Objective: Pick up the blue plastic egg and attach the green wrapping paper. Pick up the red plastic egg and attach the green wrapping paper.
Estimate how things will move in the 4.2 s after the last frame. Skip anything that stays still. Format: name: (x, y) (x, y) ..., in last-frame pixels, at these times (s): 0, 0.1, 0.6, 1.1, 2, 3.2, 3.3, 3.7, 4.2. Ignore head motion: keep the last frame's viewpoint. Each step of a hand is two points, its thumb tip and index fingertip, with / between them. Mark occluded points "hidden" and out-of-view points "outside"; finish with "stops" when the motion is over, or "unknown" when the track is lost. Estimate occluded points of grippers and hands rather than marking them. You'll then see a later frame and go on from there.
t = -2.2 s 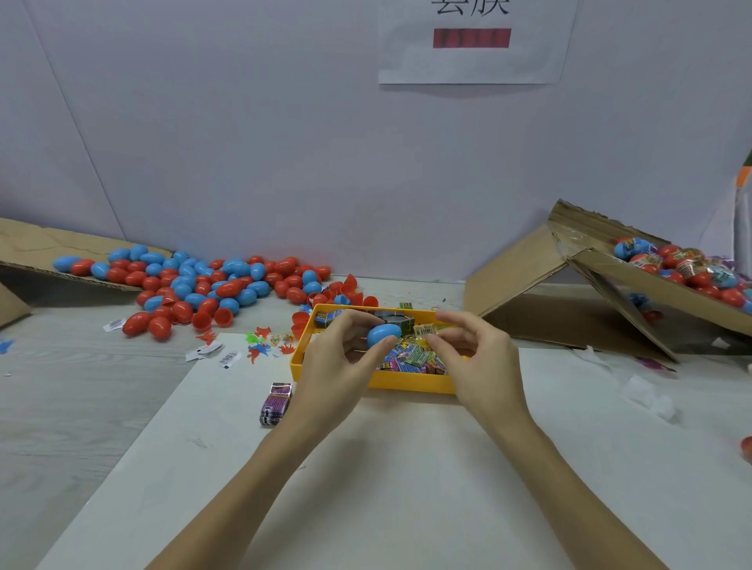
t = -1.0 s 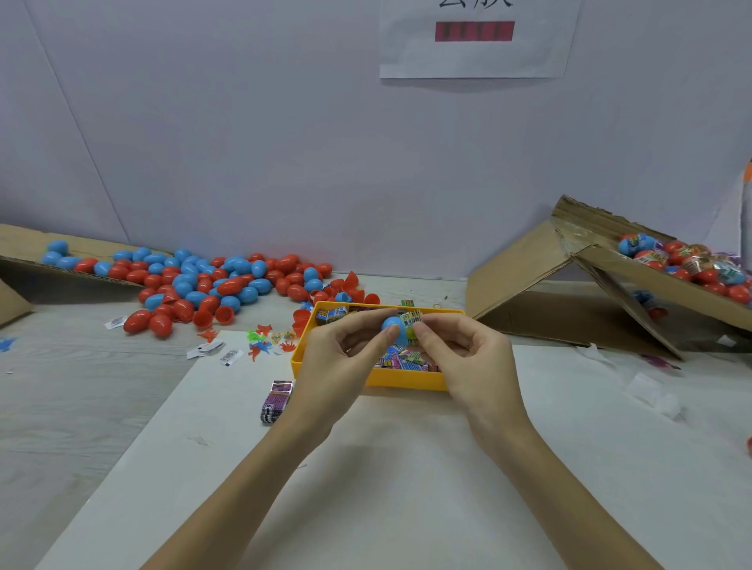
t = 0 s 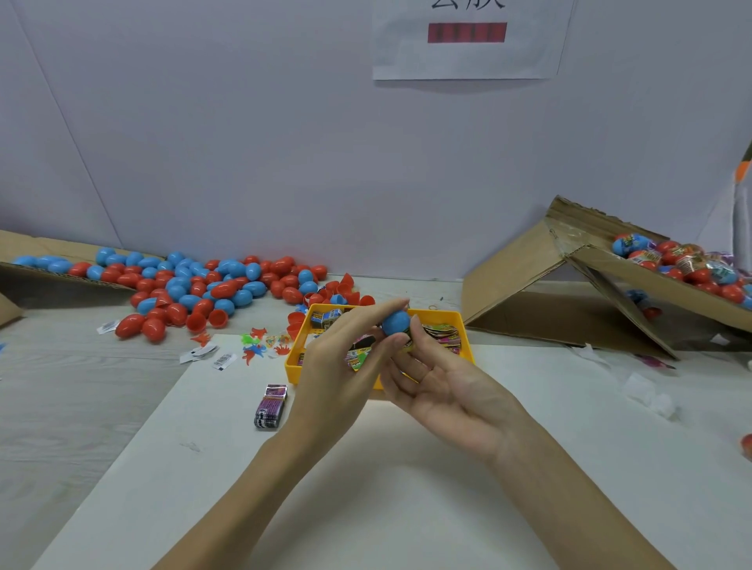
blue plastic egg: (396, 323) (398, 325) (402, 343) (396, 344) (404, 346) (391, 339) (392, 340) (612, 230) (612, 230)
green wrapper sleeve: (405, 337) (405, 339) (403, 348) (406, 347) (412, 346) (397, 337) (397, 338) (617, 228) (617, 228)
left hand: (397, 337)/(399, 298) (396, 336)/(400, 301) (394, 334)/(403, 311) (394, 362)/(405, 317) (402, 371)/(405, 331) (407, 355)/(397, 320) (410, 363)/(399, 312) (391, 350)/(389, 333) (299, 302)/(304, 308)
right hand: (408, 321)/(383, 318) (407, 321)/(386, 319) (405, 322)/(380, 324) (385, 350)/(389, 339) (386, 349)/(408, 339) (399, 339)/(404, 336) (402, 341)/(406, 340) (533, 236)/(516, 234) (441, 320)/(423, 326)

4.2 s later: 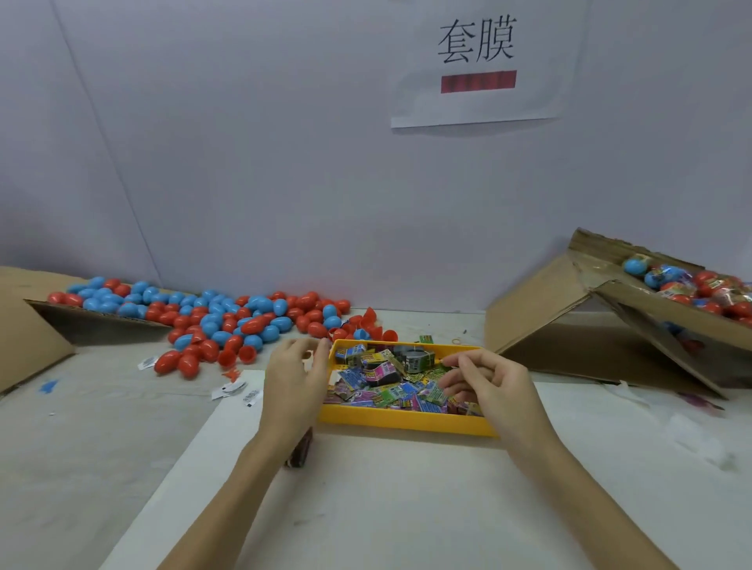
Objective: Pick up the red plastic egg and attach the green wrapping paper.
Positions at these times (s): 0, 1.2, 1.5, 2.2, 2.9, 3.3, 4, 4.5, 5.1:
red plastic egg: hidden (381, 359) (407, 370) (415, 365) (420, 378) (400, 375) (396, 369) (399, 385) (390, 385)
purple wrapper sleeve: hidden hidden hidden hidden hidden hidden hidden (435, 371) (417, 379)
left hand: (323, 340)/(327, 346) (387, 366)/(389, 333) (407, 368)/(412, 346) (409, 365)/(415, 346) (421, 382)/(420, 363) (410, 380)/(405, 356) (401, 365)/(396, 341) (406, 367)/(409, 364) (412, 374)/(410, 373)
right hand: (463, 358)/(445, 364) (459, 359)/(443, 365) (434, 380)/(426, 340) (424, 376)/(421, 383) (434, 368)/(429, 359) (439, 382)/(429, 356) (440, 386)/(432, 391) (440, 375)/(440, 356) (428, 383)/(425, 364)

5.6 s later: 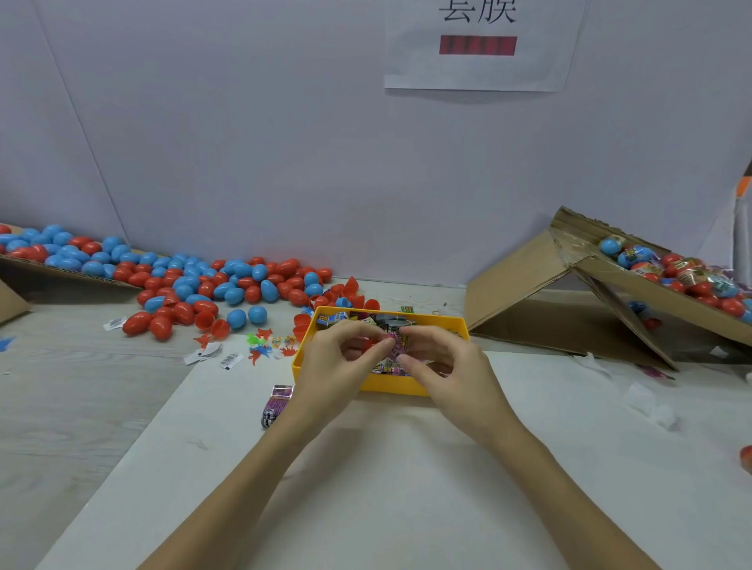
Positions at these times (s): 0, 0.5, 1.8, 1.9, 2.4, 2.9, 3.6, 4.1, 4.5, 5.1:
red plastic egg: (370, 346) (361, 352) (386, 343) (395, 338) (403, 341) (400, 338) (400, 336) (397, 338) (398, 336) (400, 328)
green wrapper sleeve: hidden (424, 344) (414, 346) (425, 343) (428, 340) (415, 337) (414, 329) (408, 331) stops
left hand: (388, 340)/(389, 334) (391, 357)/(378, 336) (397, 344)/(405, 328) (399, 340)/(405, 317) (404, 338)/(411, 322) (410, 350)/(400, 314) (400, 340)/(409, 330) (396, 338)/(407, 334) (398, 341)/(397, 313) (403, 340)/(409, 307)
right hand: (402, 357)/(400, 332) (431, 342)/(431, 344) (419, 341)/(422, 344) (429, 329)/(431, 338) (437, 321)/(431, 334) (422, 331)/(417, 327) (423, 334)/(423, 323) (418, 337)/(417, 321) (419, 337)/(417, 323) (413, 332)/(398, 326)

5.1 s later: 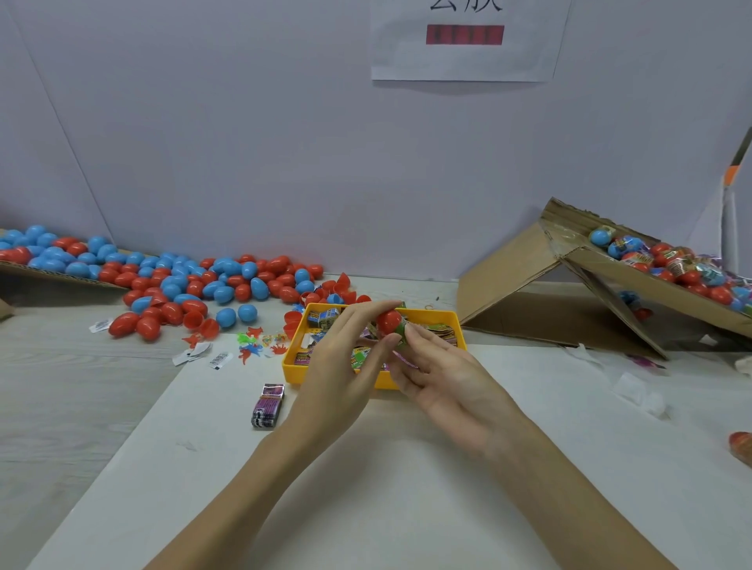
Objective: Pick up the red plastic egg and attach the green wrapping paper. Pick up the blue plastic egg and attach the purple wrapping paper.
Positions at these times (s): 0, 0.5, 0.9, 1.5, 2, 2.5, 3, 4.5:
red plastic egg: (390, 323) (394, 325) (394, 329) (389, 330) (390, 336) (429, 312) hidden hidden
green wrapper sleeve: (399, 330) (401, 338) (401, 330) (385, 329) (386, 335) (426, 309) hidden hidden
left hand: (393, 336)/(398, 302) (395, 333)/(399, 304) (391, 330)/(399, 306) (399, 339)/(391, 314) (393, 342)/(399, 320) (376, 323)/(385, 313) (359, 313)/(381, 335) (303, 315)/(313, 309)
right hand: (403, 327)/(388, 321) (401, 319)/(374, 326) (408, 318)/(381, 323) (396, 321)/(372, 327) (398, 321)/(372, 340) (425, 316)/(431, 299) (542, 231)/(560, 243) (418, 348)/(404, 339)

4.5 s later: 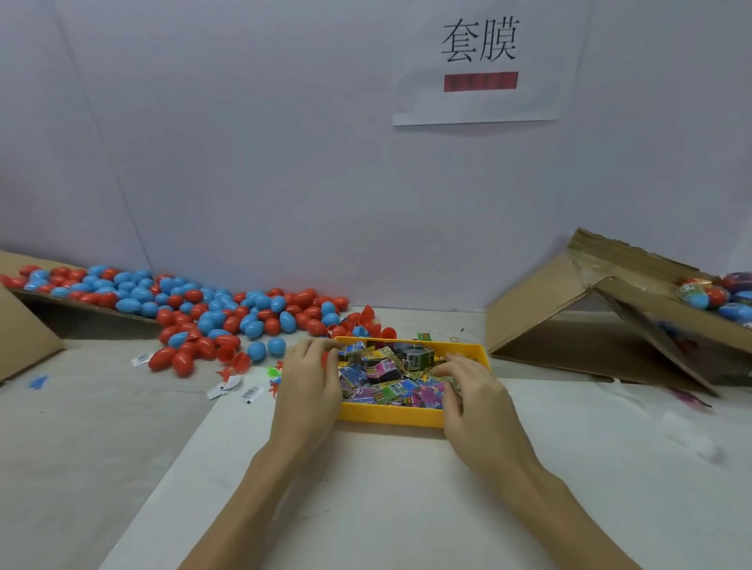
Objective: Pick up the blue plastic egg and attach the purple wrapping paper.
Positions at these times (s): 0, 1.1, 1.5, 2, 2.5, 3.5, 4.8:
blue plastic egg: hidden (367, 351) (406, 373) (412, 369) (386, 359) (390, 374) (391, 378)
purple wrapper sleeve: hidden hidden hidden hidden hidden (435, 381) (419, 384)
left hand: (331, 350)/(340, 344) (358, 346)/(368, 337) (395, 354)/(413, 354) (407, 365)/(417, 357) (388, 356)/(391, 345) (398, 376)/(406, 361) (419, 383)/(411, 376)
right hand: (445, 384)/(431, 374) (452, 393)/(432, 369) (419, 379)/(413, 351) (425, 372)/(421, 351) (429, 391)/(421, 392) (444, 381)/(439, 375) (427, 382)/(427, 369)

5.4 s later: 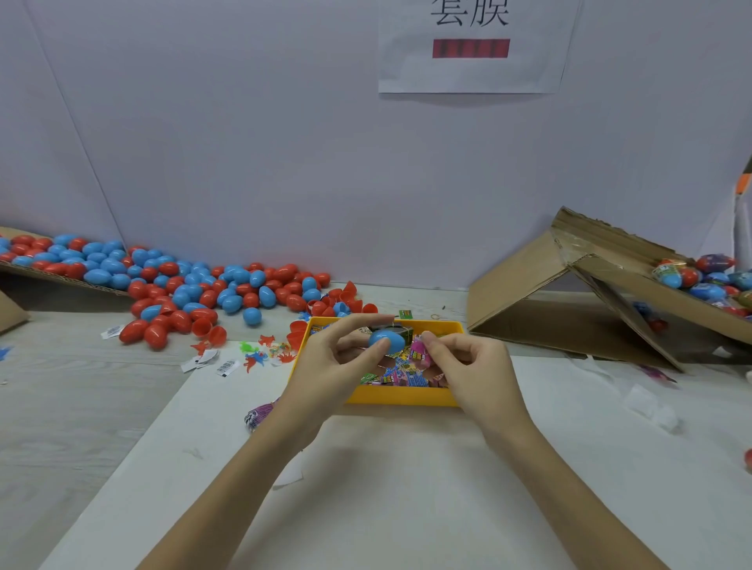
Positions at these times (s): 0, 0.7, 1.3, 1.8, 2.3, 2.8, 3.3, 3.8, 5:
blue plastic egg: (387, 341) (390, 346) (392, 344) (390, 340) (395, 333) (393, 329) (395, 339) (398, 342) (408, 347)
purple wrapper sleeve: (419, 347) (408, 346) (406, 334) (404, 333) (409, 333) (400, 342) (396, 346) (404, 350) (417, 348)
left hand: (388, 338)/(393, 317) (399, 351)/(397, 331) (396, 343)/(399, 330) (395, 343)/(397, 321) (396, 354)/(394, 309) (390, 335)/(406, 313) (380, 337)/(393, 312) (393, 338)/(403, 320) (401, 371)/(403, 330)
right hand: (427, 332)/(418, 348) (418, 339)/(409, 348) (411, 339)/(411, 323) (408, 342)/(408, 324) (413, 337)/(404, 327) (401, 335)/(382, 336) (396, 337)/(375, 341) (409, 330)/(388, 336) (391, 355)/(410, 335)

